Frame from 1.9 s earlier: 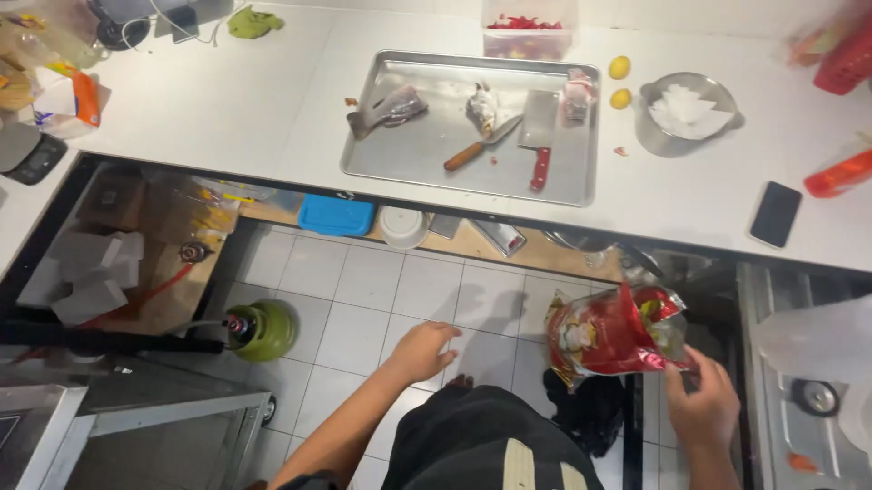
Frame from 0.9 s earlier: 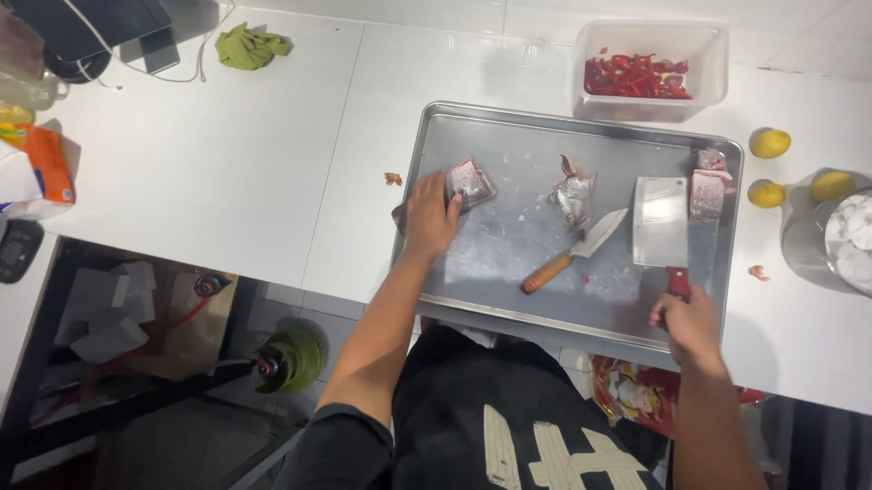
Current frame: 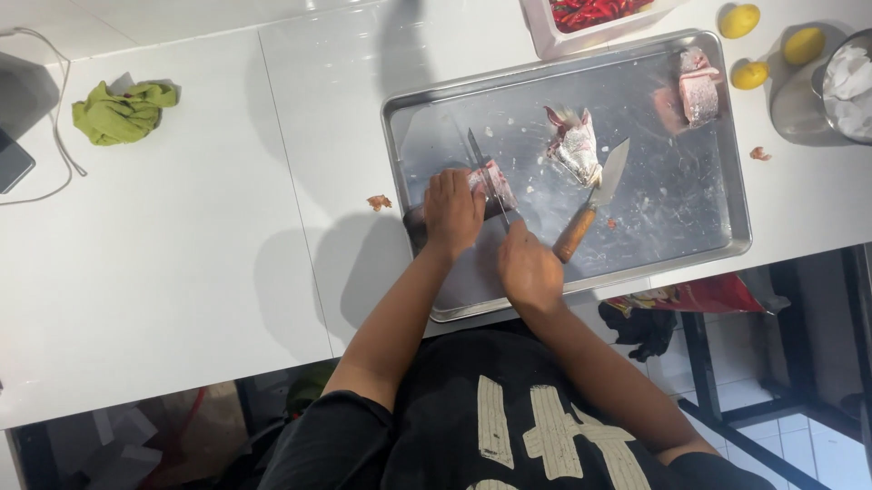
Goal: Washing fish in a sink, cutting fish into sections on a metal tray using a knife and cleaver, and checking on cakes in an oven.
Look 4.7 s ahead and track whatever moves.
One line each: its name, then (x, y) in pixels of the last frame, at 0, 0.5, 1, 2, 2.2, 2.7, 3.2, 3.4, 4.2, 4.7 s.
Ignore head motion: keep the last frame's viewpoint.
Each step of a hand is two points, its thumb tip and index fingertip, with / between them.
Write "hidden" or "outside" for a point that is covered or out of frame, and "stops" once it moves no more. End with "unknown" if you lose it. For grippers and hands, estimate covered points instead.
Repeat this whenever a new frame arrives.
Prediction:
red-handled cleaver: (488, 177) (484, 178) (484, 158) (487, 150) (508, 191) (501, 168) (678, 178) (669, 176) (670, 201) (670, 201)
wooden-handled knife: (594, 200) (594, 200) (594, 200) (594, 200) (594, 200) (594, 200) (594, 200) (594, 200) (599, 204) (515, 200)
right hand: (511, 240)/(516, 247) (512, 244)/(517, 247) (516, 217)/(520, 224) (512, 203)/(522, 212) (523, 240)/(536, 249) (516, 219)/(526, 227) (666, 240)/(687, 223) (653, 239)/(679, 219) (580, 226)/(597, 226) (520, 234)/(535, 241)

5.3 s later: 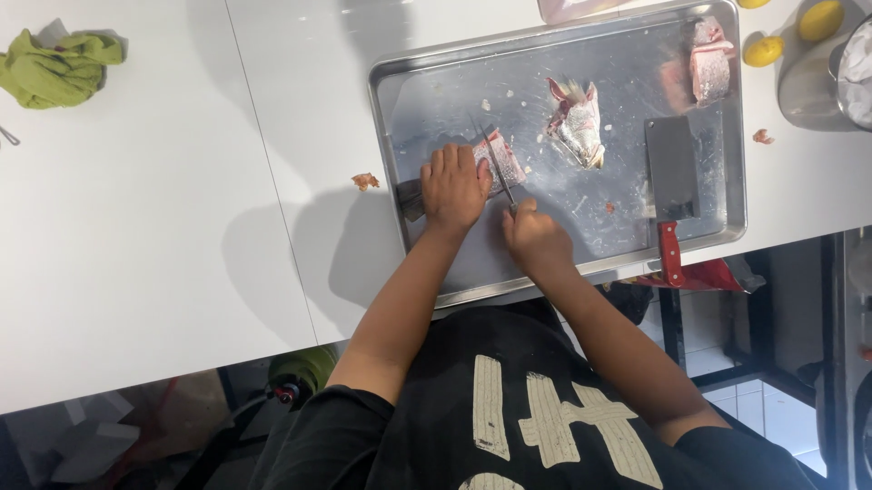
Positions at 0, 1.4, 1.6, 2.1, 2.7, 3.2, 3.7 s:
red-handled cleaver: (672, 185) (672, 185) (672, 185) (669, 178) (531, 128) (486, 153) (482, 172)
wooden-handled knife: (500, 177) (504, 188) (502, 201) (501, 205) stops
left hand: (487, 163)/(468, 162) (489, 151)/(473, 145) (464, 176)/(447, 171) (512, 233)/(503, 238) (498, 225)/(483, 246) (495, 229)/(486, 249) (501, 231)/(493, 249)
right hand: (507, 218)/(527, 223) (494, 219)/(517, 229) (493, 226)/(488, 234) (644, 252)/(673, 248) (590, 195)/(605, 188) (563, 201)/(574, 197) (556, 209)/(570, 205)

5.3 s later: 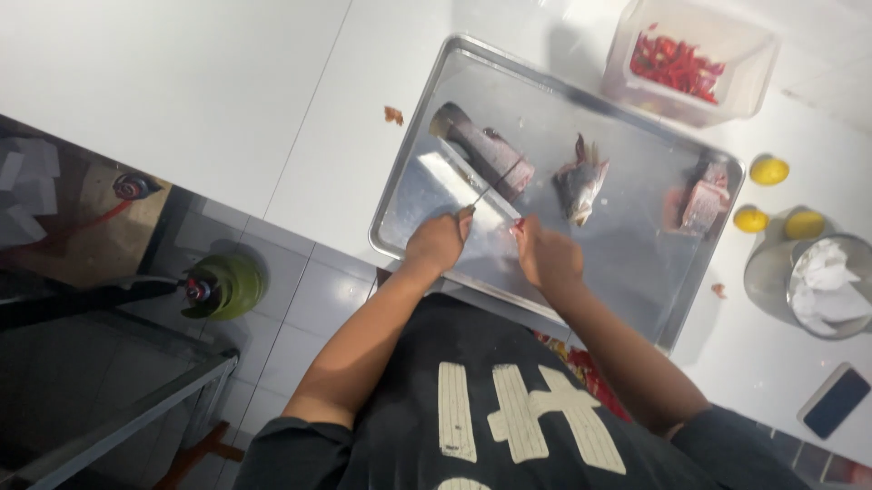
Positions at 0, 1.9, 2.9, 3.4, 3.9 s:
left hand: (477, 217)/(461, 236) outside outside outside outside
right hand: (519, 239)/(536, 241) (326, 461)/(320, 431) unknown

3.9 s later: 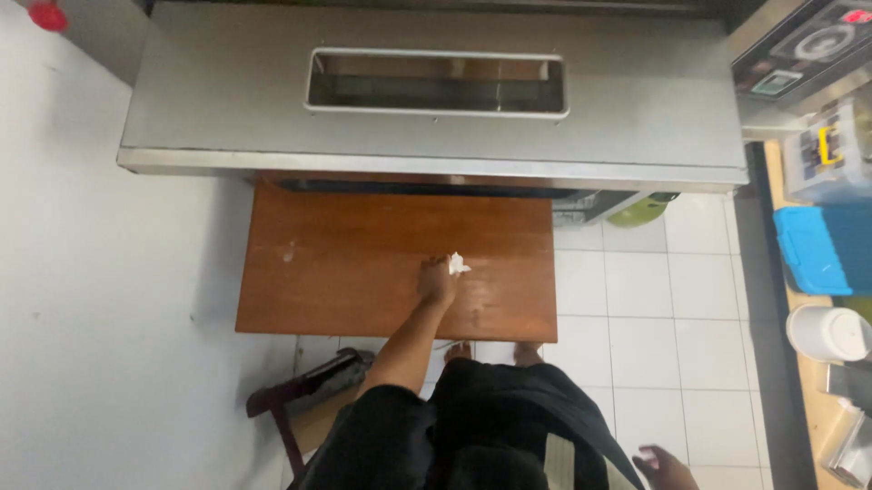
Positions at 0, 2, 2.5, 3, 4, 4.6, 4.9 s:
crumpled white tissue: (458, 264) outside outside (467, 24) (430, 281) (356, 332) (336, 345)
metal baking tray: outside outside outside outside (488, 42) stops
small cake in round tin: outside outside outside outside (562, 47) stops
right hand: (630, 456)/(638, 450) outside outside (491, 7)/(471, 21) (460, 277)/(439, 275) outside outside

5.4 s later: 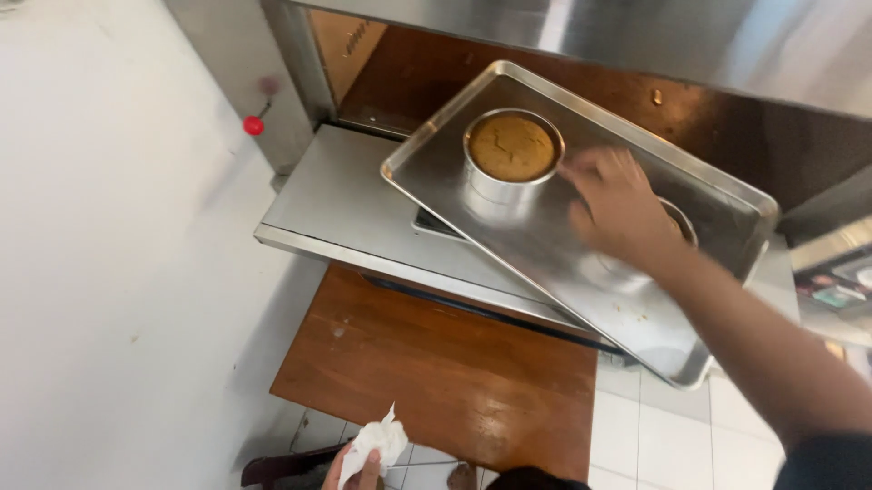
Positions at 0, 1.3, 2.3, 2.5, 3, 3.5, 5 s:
crumpled white tissue: (376, 442) (663, 200) (676, 209) (677, 210) (671, 213) (673, 215) (701, 245)
small cake in round tin: (665, 234) (665, 234) (665, 234) (665, 234) (649, 238) (652, 239) (678, 285)
left hand: (377, 451)/(368, 436) (479, 459)/(461, 436) (461, 469)/(447, 446) (459, 469)/(444, 447) (453, 475)/(439, 454) (449, 479)/(436, 457) outside/(412, 468)
right hand: (577, 207)/(562, 166) (690, 210)/(671, 193) (701, 202)/(676, 204) (687, 209)/(682, 201) (674, 219)/(688, 213) (676, 220)/(681, 218) (712, 253)/(735, 203)

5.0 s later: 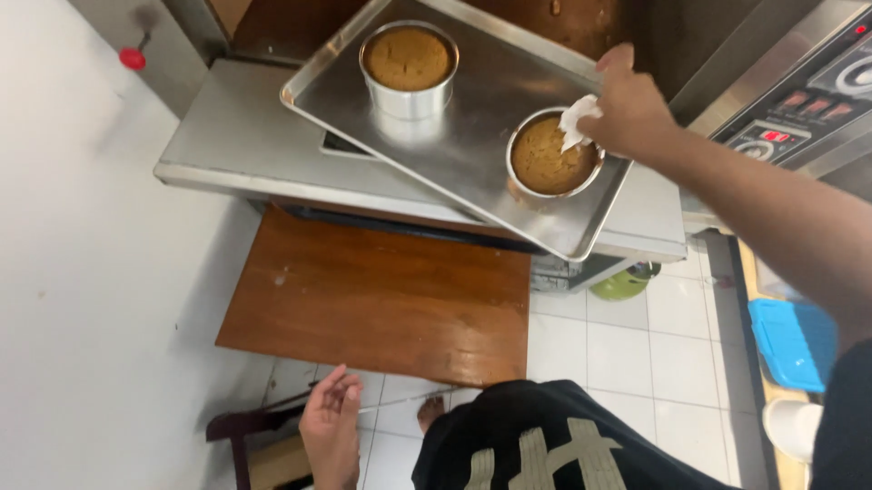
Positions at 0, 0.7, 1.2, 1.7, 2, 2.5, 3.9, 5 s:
steel oven door with black handle: (416, 177) (416, 177) (416, 177) (416, 177) (416, 177) (416, 177) (416, 177) (483, 87)
crumpled white tissue: (579, 121) (406, 301) (444, 313) (481, 220) (466, 204) (475, 174) (407, 42) (485, 312)
metal baking tray: (470, 109) (470, 109) (470, 109) (498, 129) (496, 121) (499, 109) outside outside
small cake in round tin: (553, 154) (388, 333) (421, 327) stops
large cake in round tin: (409, 65) (409, 65) (409, 65) (409, 65) (409, 65) (413, 57) outside outside
left hand: (353, 387)/(344, 369) (258, 460)/(242, 440) (256, 463)/(250, 449) (284, 391)/(279, 376) (269, 412)/(265, 397) (257, 419)/(253, 405) (358, 364)/(354, 356) (321, 88)/(375, 79)
right hand: (588, 127)/(603, 75) (408, 308)/(412, 272) (452, 315)/(460, 306) (483, 212)/(495, 219) (483, 218)/(482, 214) (498, 195)/(492, 197) (424, 52)/(408, 32) (503, 325)/(504, 325)

